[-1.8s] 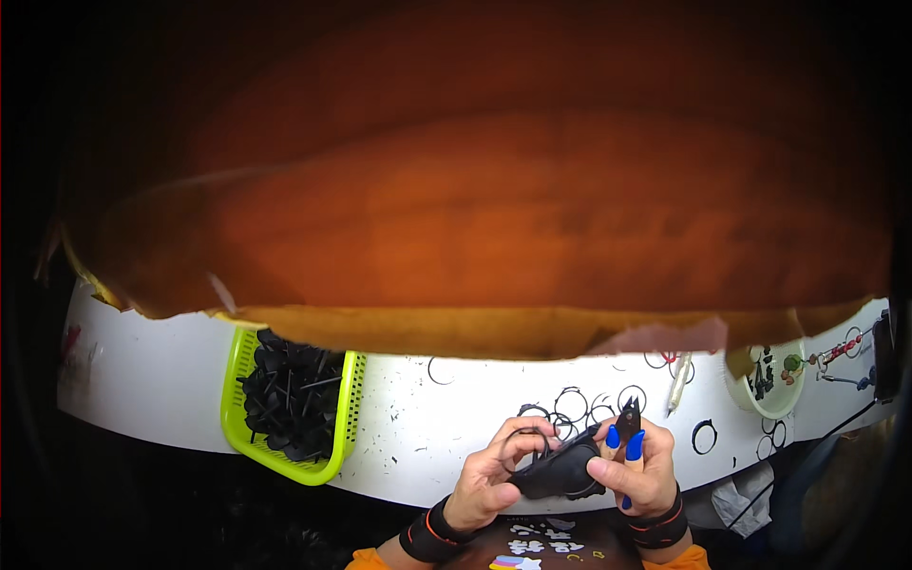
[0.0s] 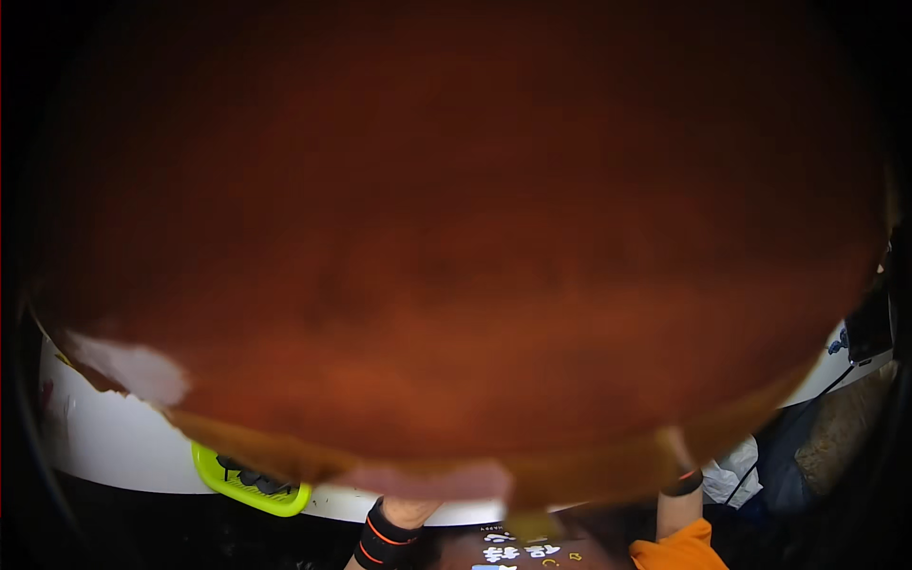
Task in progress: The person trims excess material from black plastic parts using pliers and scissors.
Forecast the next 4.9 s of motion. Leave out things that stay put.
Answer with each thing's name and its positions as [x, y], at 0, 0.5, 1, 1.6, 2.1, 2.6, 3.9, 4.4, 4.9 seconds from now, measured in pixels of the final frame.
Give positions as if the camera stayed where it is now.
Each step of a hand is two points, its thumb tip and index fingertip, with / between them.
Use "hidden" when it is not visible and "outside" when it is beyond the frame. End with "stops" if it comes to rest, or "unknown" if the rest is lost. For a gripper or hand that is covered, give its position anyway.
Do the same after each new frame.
red-handled scissors: hidden hidden [539, 486] [532, 490] [530, 490] [529, 500] [538, 498] [558, 445] [537, 486]
black plastic stemmed disc: hidden [463, 436] [468, 437] [480, 455] [481, 461] [477, 476] [495, 502] [502, 496] [466, 478]
black plastic stemmed disc: hidden [468, 419] [485, 416] [478, 426] [475, 422] [472, 424] [502, 443] hidden hidden
left hand: [449, 468]/[472, 451] [454, 446]/[449, 427] [462, 453]/[453, 411] [475, 471]/[449, 412] [480, 484]/[453, 421] [477, 497]/[446, 437] [488, 524]/[468, 433] [492, 509]/[457, 409] [458, 463]/[456, 416]
right hand: [651, 359]/[662, 335] [658, 311]/[665, 288] [541, 525]/[523, 478] [541, 526]/[508, 476] [538, 527]/[515, 479] [541, 544]/[512, 488] [538, 539]/[517, 488] [563, 461]/[539, 452] [573, 511]/[519, 485]

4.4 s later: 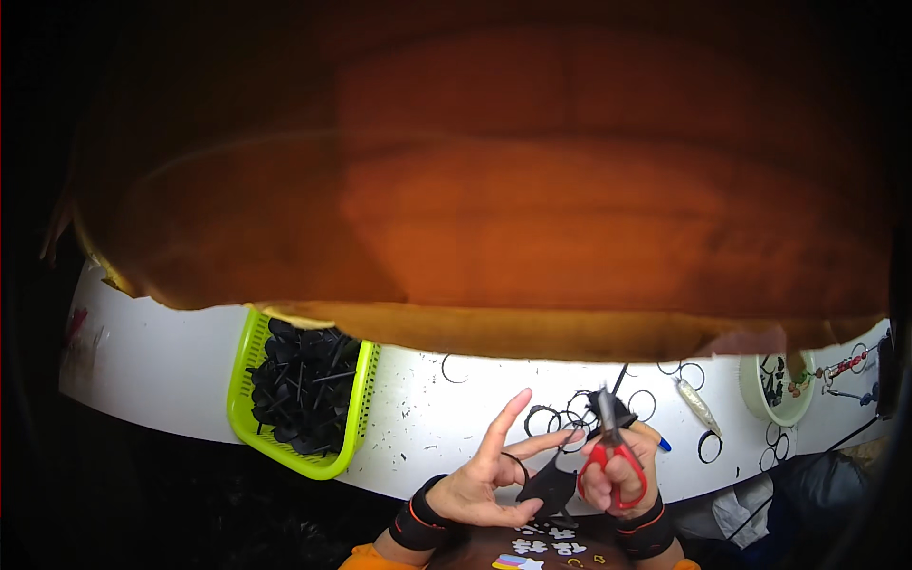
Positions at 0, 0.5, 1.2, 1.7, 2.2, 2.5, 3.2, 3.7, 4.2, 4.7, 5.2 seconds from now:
red-handled scissors: [611, 446] [585, 483] [577, 480] [601, 454] [626, 447] [615, 451] [614, 460] [593, 502] [591, 499] [590, 503] [589, 506]
black plastic stemmed disc: [549, 489] [518, 466] [515, 473] [517, 477] [571, 457] [562, 462] [549, 462] [547, 463] [543, 468] stops
left hand: [534, 501]/[522, 397] [513, 451]/[520, 403] [526, 461]/[553, 391] [537, 466]/[571, 418] [472, 416]/[467, 391] [545, 473]/[546, 447] [547, 477]/[553, 448] [546, 478]/[555, 448] [548, 485]/[547, 452] [536, 479]/[550, 460] [549, 483]/[549, 450]
right hand: [611, 462]/[588, 451] [612, 513]/[560, 482] [596, 517]/[551, 471] [595, 484]/[577, 454] [587, 462]/[601, 422] [581, 470]/[597, 428] [566, 485]/[585, 444] [586, 548]/[563, 472] [586, 542]/[564, 475] [569, 543]/[571, 480] [560, 539]/[571, 485]

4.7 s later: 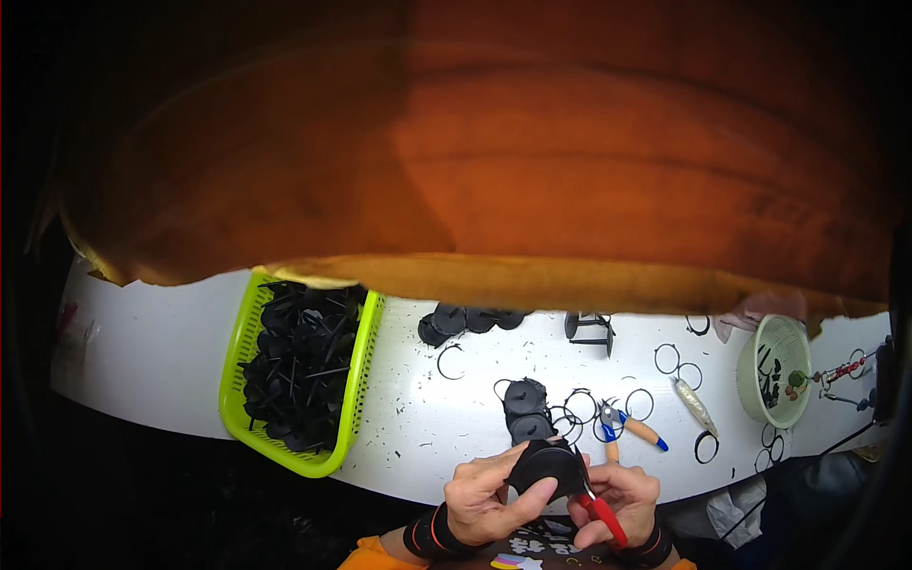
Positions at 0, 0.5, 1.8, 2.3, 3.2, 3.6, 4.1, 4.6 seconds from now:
left hand: [540, 479]/[554, 459] [554, 482]/[554, 449] [557, 488]/[564, 462] [560, 496]/[561, 480] [558, 494]/[558, 483] [554, 491]/[559, 474] [560, 494]/[562, 480] [557, 493]/[556, 486]
right hand: [574, 543]/[574, 480] [565, 539]/[574, 484] [577, 549]/[580, 487] [584, 560]/[573, 478] [578, 557]/[572, 487] [570, 555]/[574, 491] [578, 551]/[577, 485] [571, 552]/[580, 490]

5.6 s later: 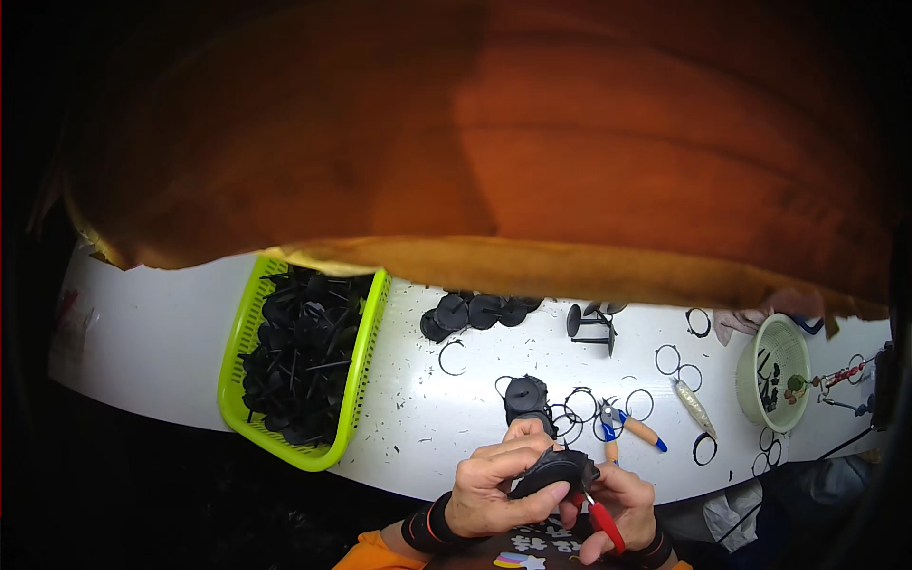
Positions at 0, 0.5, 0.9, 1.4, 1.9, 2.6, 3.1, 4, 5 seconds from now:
red-handled scissors: [596, 510] [589, 509] [605, 501] [698, 401] [682, 401] [608, 506] [586, 525] [579, 517] [680, 386]
black plastic stemmed disc: [551, 476] [543, 476] [543, 489] [547, 494] [551, 470] [546, 502] [533, 505] [529, 501] [522, 484]
black plastic scrap ring: hidden hidden [601, 471] [697, 354] [669, 358] [620, 374] stops
left hand: [558, 491]/[556, 483] [556, 488]/[553, 479] [559, 504]/[557, 495] [546, 507]/[553, 501] [548, 497]/[559, 455] [553, 511]/[560, 500] [539, 512]/[530, 515] [537, 508]/[521, 510] [481, 487]/[545, 484]
right hand: [572, 568]/[569, 483] [568, 552]/[576, 490] [584, 504]/[592, 484] [692, 403]/[700, 395] [673, 414]/[684, 395] [590, 551]/[582, 484] outside/[552, 500] outside/[550, 499] [673, 398]/[695, 367]

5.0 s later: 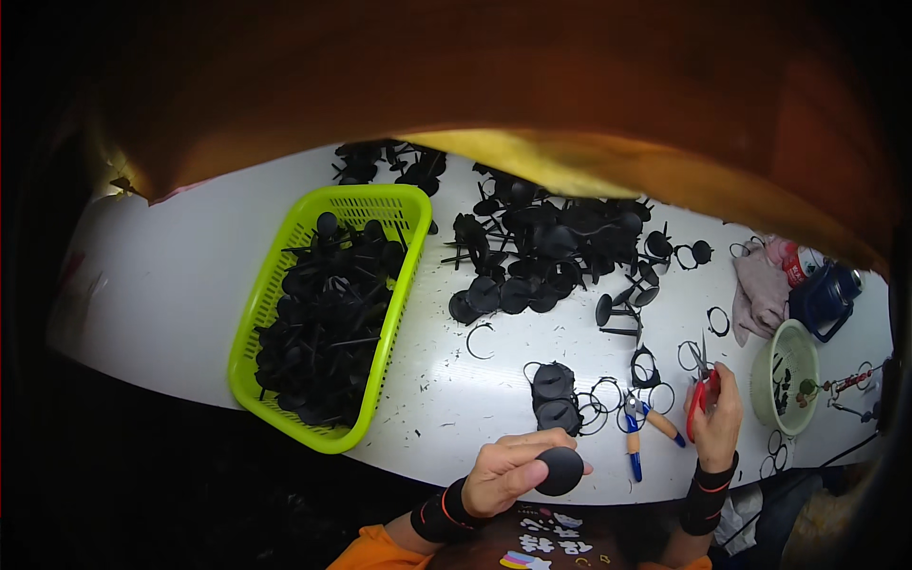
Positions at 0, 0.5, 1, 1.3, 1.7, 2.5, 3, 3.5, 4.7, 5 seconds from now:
red-handled scissors: [701, 383] [712, 354] [732, 347] [695, 408] [635, 456] [639, 465] [618, 511] [611, 505] [697, 358] [701, 364]
black plastic stemmed disc: [557, 470] [543, 466] [330, 342] hidden hidden hidden hidden hidden hidden hidden
black plastic stemmed disc: [553, 382] [553, 382] [553, 382] [565, 403] [597, 428] [574, 452] [581, 459] [589, 468] [562, 428] [567, 447]
black plastic stemmed disc: [557, 416] [557, 416] [557, 416] [553, 419] [555, 460] [559, 494] [560, 502] [561, 510] [508, 442] [494, 423]
left hand: [523, 472]/[578, 472] [534, 473]/[548, 450] [509, 432]/[512, 400] [554, 423]/[560, 405] [543, 462]/[553, 432] [555, 502]/[573, 442] [559, 507]/[585, 445] [561, 519]/[595, 457] [549, 455]/[546, 407] [548, 472]/[550, 424]
right hand: [693, 395]/[716, 365] [706, 367]/[730, 339] [720, 361]/[741, 337] [674, 428]/[689, 397] [593, 470]/[625, 416] [619, 509]/[624, 444] [623, 559]/[602, 495] [614, 547]/[600, 498] [697, 384]/[707, 363] [645, 452]/[659, 422]

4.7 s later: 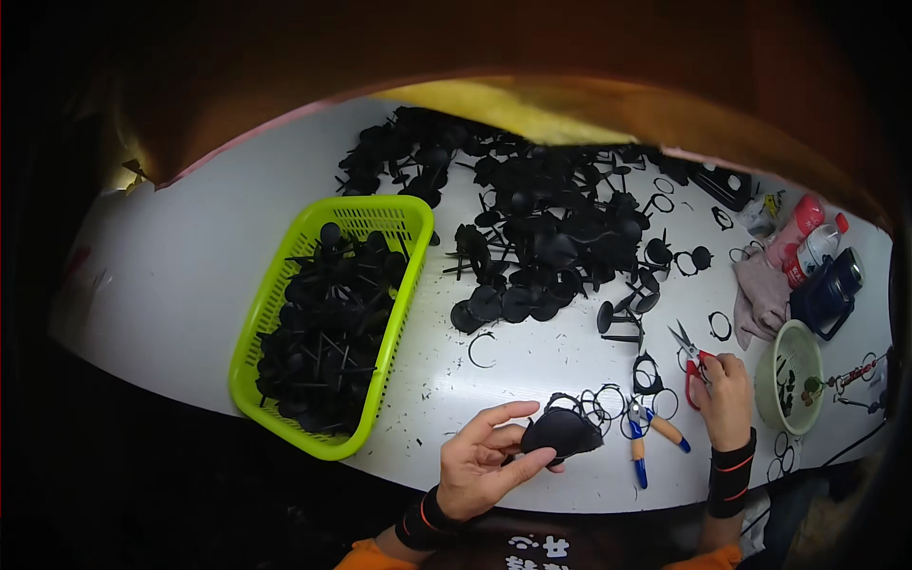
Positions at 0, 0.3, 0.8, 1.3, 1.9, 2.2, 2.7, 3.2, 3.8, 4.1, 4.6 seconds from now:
blue-handled cutting pliers: [646, 426] [643, 440] [613, 463] [607, 475] [682, 460] [662, 452] [685, 445] [635, 491] [588, 503] outside [618, 503]
black plastic stemmed disc: [560, 433] [566, 451] [571, 453] [569, 465] [594, 476] [596, 487] [571, 481] [573, 484] [551, 491] [424, 460] hidden
black plastic stemmed disc: [505, 447] [491, 430] [491, 430] [491, 430] [491, 430] [491, 430] [491, 430] [491, 430] [491, 430] [491, 430] [506, 442]
left hand: [547, 460]/[543, 412] [547, 478]/[548, 428] [562, 481]/[547, 451] [559, 490]/[551, 461] [562, 494]/[568, 472] [576, 511]/[589, 489] [563, 490]/[565, 473] [546, 506]/[552, 503] [531, 501]/[513, 451] [412, 464]/[365, 428] [488, 454]/[506, 435]
right hand: [697, 388]/[706, 366] [647, 458]/[660, 427] [628, 481]/[632, 431] [617, 486]/[625, 433] [625, 488]/[626, 465] [607, 478]/[612, 449] [647, 475]/[634, 455] [624, 531]/[599, 486] [594, 500]/[603, 451] [549, 558]/[527, 524] [598, 520]/[587, 481]

